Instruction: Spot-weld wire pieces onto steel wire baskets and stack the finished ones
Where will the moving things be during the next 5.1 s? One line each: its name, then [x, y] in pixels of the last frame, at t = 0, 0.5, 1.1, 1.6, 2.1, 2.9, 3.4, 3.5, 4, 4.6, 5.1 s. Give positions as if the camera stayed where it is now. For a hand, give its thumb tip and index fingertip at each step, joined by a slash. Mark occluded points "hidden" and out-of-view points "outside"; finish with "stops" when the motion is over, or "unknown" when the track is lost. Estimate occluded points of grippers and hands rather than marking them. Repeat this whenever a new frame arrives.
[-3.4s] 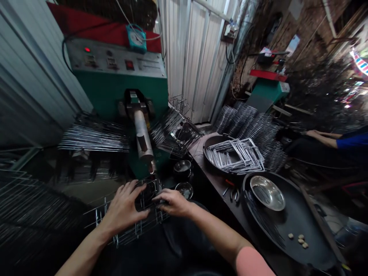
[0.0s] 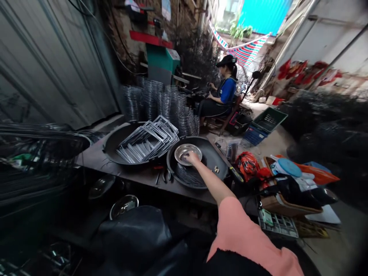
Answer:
steel wire basket: [55, 259] [55, 259] outside outside outside outside outside outside outside outside outside

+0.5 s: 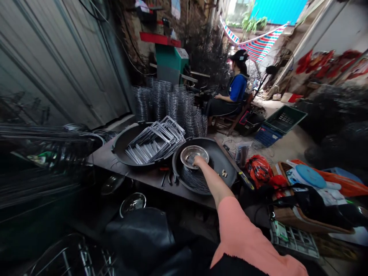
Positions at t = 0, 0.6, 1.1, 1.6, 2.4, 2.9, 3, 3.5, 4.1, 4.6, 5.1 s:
steel wire basket: [78, 259] outside outside outside outside outside outside outside outside outside outside

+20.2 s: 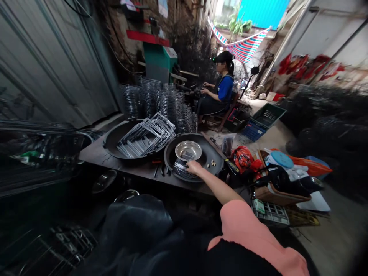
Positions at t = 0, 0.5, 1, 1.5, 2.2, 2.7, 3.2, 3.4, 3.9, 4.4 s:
steel wire basket: [60, 249] [60, 249] outside [15, 262] [6, 272] [9, 268] [16, 267] [8, 269] [2, 264] outside
bunch of short wire pieces: [181, 166] [180, 166] [148, 210] [22, 263] outside outside outside outside outside outside
right hand: [184, 171]/[184, 170] [184, 170]/[184, 169] [148, 213]/[143, 213] [37, 266]/[35, 273] outside [22, 275]/[22, 275] [22, 271]/[22, 272] [20, 269]/[21, 270] [5, 264]/[2, 265] outside

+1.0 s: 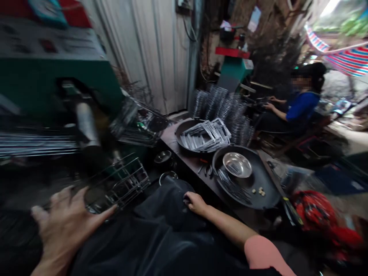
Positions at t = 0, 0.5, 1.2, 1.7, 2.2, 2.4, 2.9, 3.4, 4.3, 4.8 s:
steel wire basket: [118, 184] [126, 185] [121, 188] [122, 186] [123, 187] [121, 186] [121, 182] [116, 176] [116, 174] [112, 173]
bunch of short wire pieces: [186, 200] [128, 188] [121, 190] [121, 191] [120, 190] [119, 189] [118, 181] [116, 172] [122, 159] [163, 179]
left hand: [108, 201]/[88, 184] [119, 200]/[105, 181] [112, 196]/[102, 178] [111, 195]/[103, 177] [110, 195]/[104, 176] [110, 193]/[103, 175] [109, 186]/[104, 169] [108, 177]/[101, 163] [107, 167]/[103, 158] [91, 177]/[73, 170]
right hand: [186, 202]/[183, 201] [132, 194]/[129, 197] [127, 198]/[119, 194] [125, 194]/[124, 194] [125, 191]/[125, 192] [125, 190]/[125, 190] [122, 183]/[121, 183] [119, 174]/[116, 174] [123, 160]/[123, 160] [163, 175]/[159, 173]

